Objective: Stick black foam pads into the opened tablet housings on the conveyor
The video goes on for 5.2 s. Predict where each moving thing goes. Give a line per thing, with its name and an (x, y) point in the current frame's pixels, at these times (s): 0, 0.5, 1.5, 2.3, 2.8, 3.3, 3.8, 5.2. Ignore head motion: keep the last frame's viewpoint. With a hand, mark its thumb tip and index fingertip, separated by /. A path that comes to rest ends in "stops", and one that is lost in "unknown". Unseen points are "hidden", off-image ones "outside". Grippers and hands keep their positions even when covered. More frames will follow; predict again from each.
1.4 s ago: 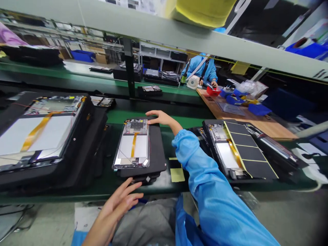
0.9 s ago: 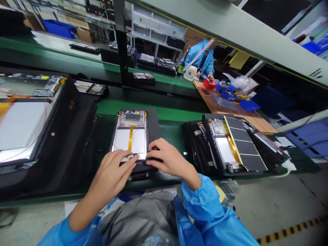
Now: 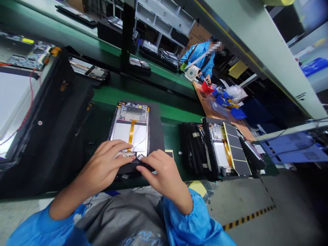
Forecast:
small yellow backing sheet: (169, 154) (169, 154) (169, 154) (169, 154) (169, 154) (169, 154) (169, 154) (168, 161)
left hand: (119, 158)/(135, 158) (119, 158)/(134, 159) (121, 159)/(134, 157) (121, 158)/(134, 156) (121, 160)/(134, 155) (121, 160)/(134, 157) (119, 160)/(133, 155) (166, 183)/(173, 172)
right hand: (140, 163)/(141, 165) (144, 161)/(142, 160) (143, 157)/(143, 159) (142, 157)/(139, 157) (137, 162)/(135, 156) (138, 163)/(133, 157) (134, 186)/(138, 156) (171, 154)/(168, 152)

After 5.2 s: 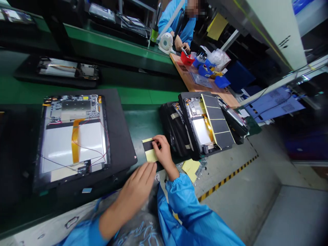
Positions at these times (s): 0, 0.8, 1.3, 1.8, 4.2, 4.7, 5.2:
small yellow backing sheet: (150, 150) (149, 150) (149, 149) (148, 149) (128, 188) stops
black foam pad strips: (148, 146) (148, 144) (147, 143) (146, 143) outside outside outside
left hand: (146, 176)/(153, 162) (150, 162)/(150, 151) stops
right hand: (154, 142)/(150, 141) (156, 141)/(152, 141) (156, 142)/(153, 142) (155, 141)/(152, 142) (102, 225)/(111, 223) (93, 181)/(103, 175) (98, 155)/(108, 155)

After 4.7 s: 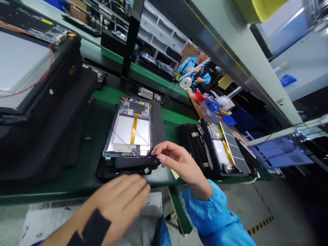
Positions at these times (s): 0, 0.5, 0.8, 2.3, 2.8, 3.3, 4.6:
black foam pad strips: (92, 230) (99, 181) (93, 179) (106, 174) (120, 194) (115, 185) (126, 118)
left hand: (142, 197)/(150, 191) (136, 154)/(142, 150) (134, 156)/(142, 150) (138, 154)/(143, 153) (148, 165)/(144, 161) (146, 161)/(145, 165) (155, 127)/(152, 129)
right hand: (156, 157)/(156, 158) (151, 143)/(154, 147) (147, 147)/(149, 148) (157, 159)/(149, 153) (132, 185)/(125, 181) (165, 143)/(168, 142) (153, 154)/(159, 131)

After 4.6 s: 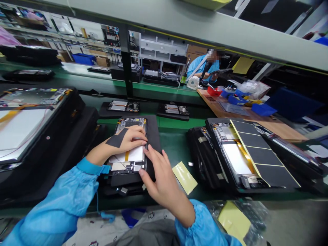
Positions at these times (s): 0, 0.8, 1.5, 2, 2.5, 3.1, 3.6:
black foam pad strips: (117, 139) (125, 137) (138, 133) (140, 131) (137, 133) (131, 136) (118, 139)
left hand: (146, 141)/(146, 143) (146, 136)/(143, 137) (152, 135)/(148, 133) (152, 135)/(150, 131) (151, 136)/(148, 133) (146, 135)/(145, 137) (143, 133)/(144, 134)
right hand: (143, 170)/(145, 146) (142, 145)/(145, 146) (144, 139)/(144, 144) (147, 138)/(149, 141) (139, 155)/(139, 158) (138, 157)/(147, 143) (143, 159)/(145, 150)

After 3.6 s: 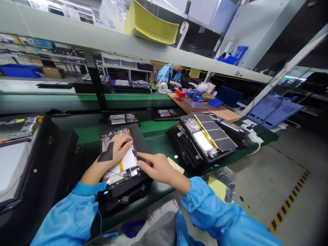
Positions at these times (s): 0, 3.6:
opened tablet on black foam tray: (122, 118) (127, 130)
left hand: (130, 141)/(131, 142) (87, 122)/(63, 116)
right hand: (137, 163)/(136, 155) (148, 109)/(146, 101)

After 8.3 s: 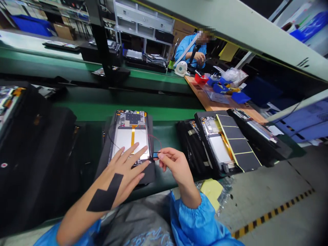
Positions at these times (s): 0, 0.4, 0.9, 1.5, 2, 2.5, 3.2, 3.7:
black foam pad strips: (106, 194) (91, 189) (90, 189) (96, 202) (120, 183) (114, 182) (129, 192) (132, 195)
left hand: (138, 170)/(149, 161) (126, 167)/(139, 158) (126, 168)/(139, 158) (131, 166)/(137, 157) (136, 162)/(143, 160) (137, 157)/(141, 160) (142, 165)/(145, 167) (140, 166)/(146, 167)
right hand: (157, 155)/(157, 157) (143, 159)/(147, 164) (146, 159)/(147, 165) (147, 160)/(146, 155) (152, 160)/(143, 158) (149, 157)/(143, 155) (133, 176)/(131, 177) (138, 178)/(134, 179)

